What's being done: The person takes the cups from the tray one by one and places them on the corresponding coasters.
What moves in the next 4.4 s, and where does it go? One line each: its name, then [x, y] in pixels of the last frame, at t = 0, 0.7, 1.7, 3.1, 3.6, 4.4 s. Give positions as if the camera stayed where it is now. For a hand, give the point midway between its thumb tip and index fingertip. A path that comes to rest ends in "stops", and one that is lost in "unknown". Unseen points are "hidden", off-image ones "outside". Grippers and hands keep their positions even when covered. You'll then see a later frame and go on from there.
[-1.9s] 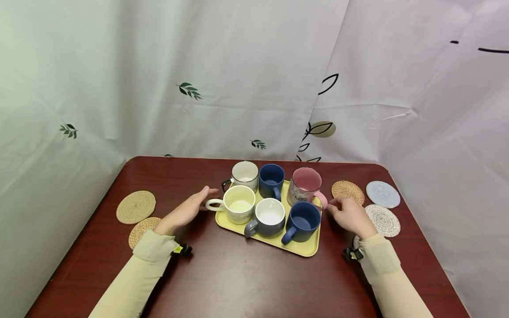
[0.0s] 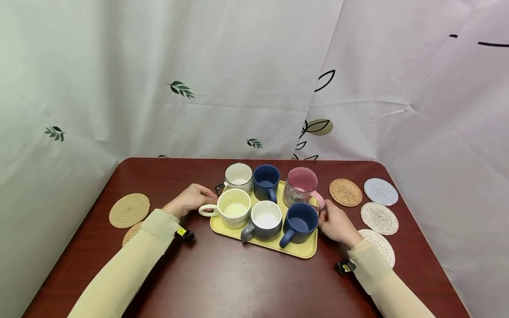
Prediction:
yellow tray with six cups: [266, 220] [261, 223] [256, 229] stops
left hand: [213, 203] [203, 219] [199, 234] [197, 237] [197, 237] [161, 226]
right hand: [321, 218] [316, 219] [313, 225] stops

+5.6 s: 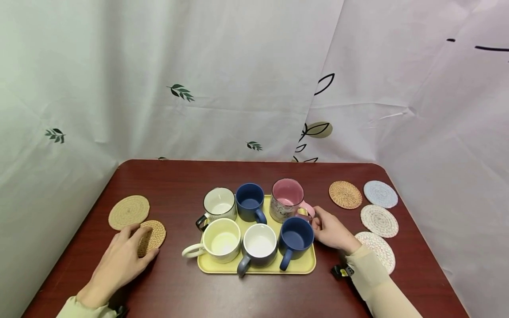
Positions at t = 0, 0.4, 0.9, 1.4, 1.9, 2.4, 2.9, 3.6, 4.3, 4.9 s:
orange woven rattan coaster: [148, 238] [156, 231] [173, 213] [188, 193] [202, 183] [217, 178] [225, 178] stops
left hand: [146, 242] [152, 237] [169, 218] [183, 198] [196, 186] [208, 181] [214, 182] [215, 181] [204, 186] [175, 202]

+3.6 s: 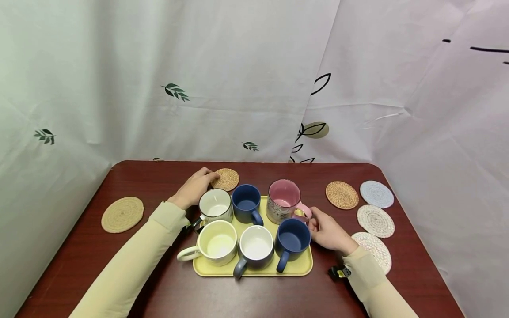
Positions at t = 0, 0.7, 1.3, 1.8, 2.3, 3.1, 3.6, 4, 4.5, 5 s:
tan braided coaster: [122, 215] [122, 215] [122, 215] [122, 215] [123, 214] [130, 211] [150, 200] [167, 192] [184, 184] [199, 181]
left hand: [210, 181] [200, 187] [170, 204] [143, 216] [127, 220] [128, 218] [147, 207] [164, 199] [180, 191] [192, 187]

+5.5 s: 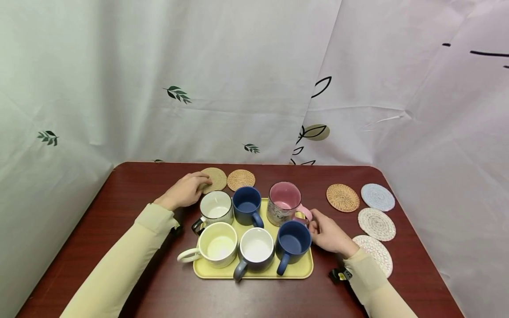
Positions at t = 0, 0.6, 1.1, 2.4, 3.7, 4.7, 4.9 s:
left hand: [201, 187] [208, 186] [204, 187] [189, 218] [193, 240] stops

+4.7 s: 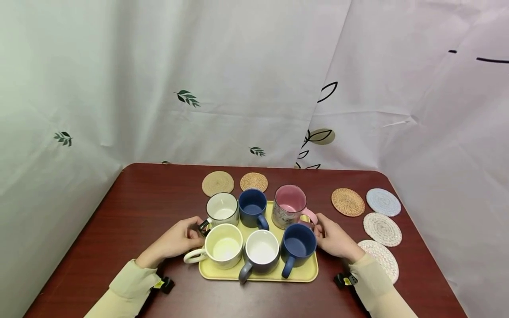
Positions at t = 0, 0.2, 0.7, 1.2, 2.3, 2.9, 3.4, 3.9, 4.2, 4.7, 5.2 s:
orange woven rattan coaster: [348, 202] [348, 202] [348, 202] [348, 202] [344, 201] [329, 194] [312, 189] [300, 187] [293, 185] [289, 184] [286, 183]
right hand: [313, 235] [314, 236] [312, 233] [319, 221] [342, 208] [328, 202] [313, 197] [301, 196] [294, 196] [288, 199] [286, 193]

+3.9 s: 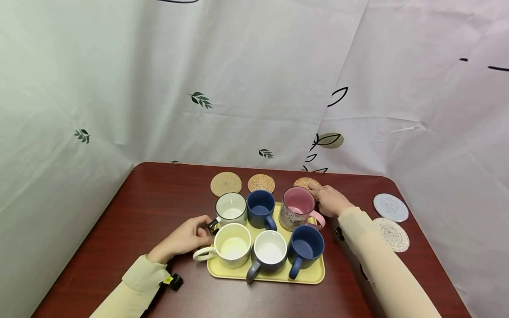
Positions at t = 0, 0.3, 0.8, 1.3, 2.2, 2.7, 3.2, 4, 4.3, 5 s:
orange woven rattan coaster: [308, 189] [301, 188] [296, 186] stops
white speckled woven coaster: [384, 265] [384, 265] [384, 265] [384, 265] [384, 265] [384, 265] [384, 265] [384, 264] [384, 264] [368, 255]
right hand: [309, 198] [301, 198] [295, 201] [293, 195] [315, 198] [334, 215] [355, 240] [376, 276] [376, 277] [359, 269]

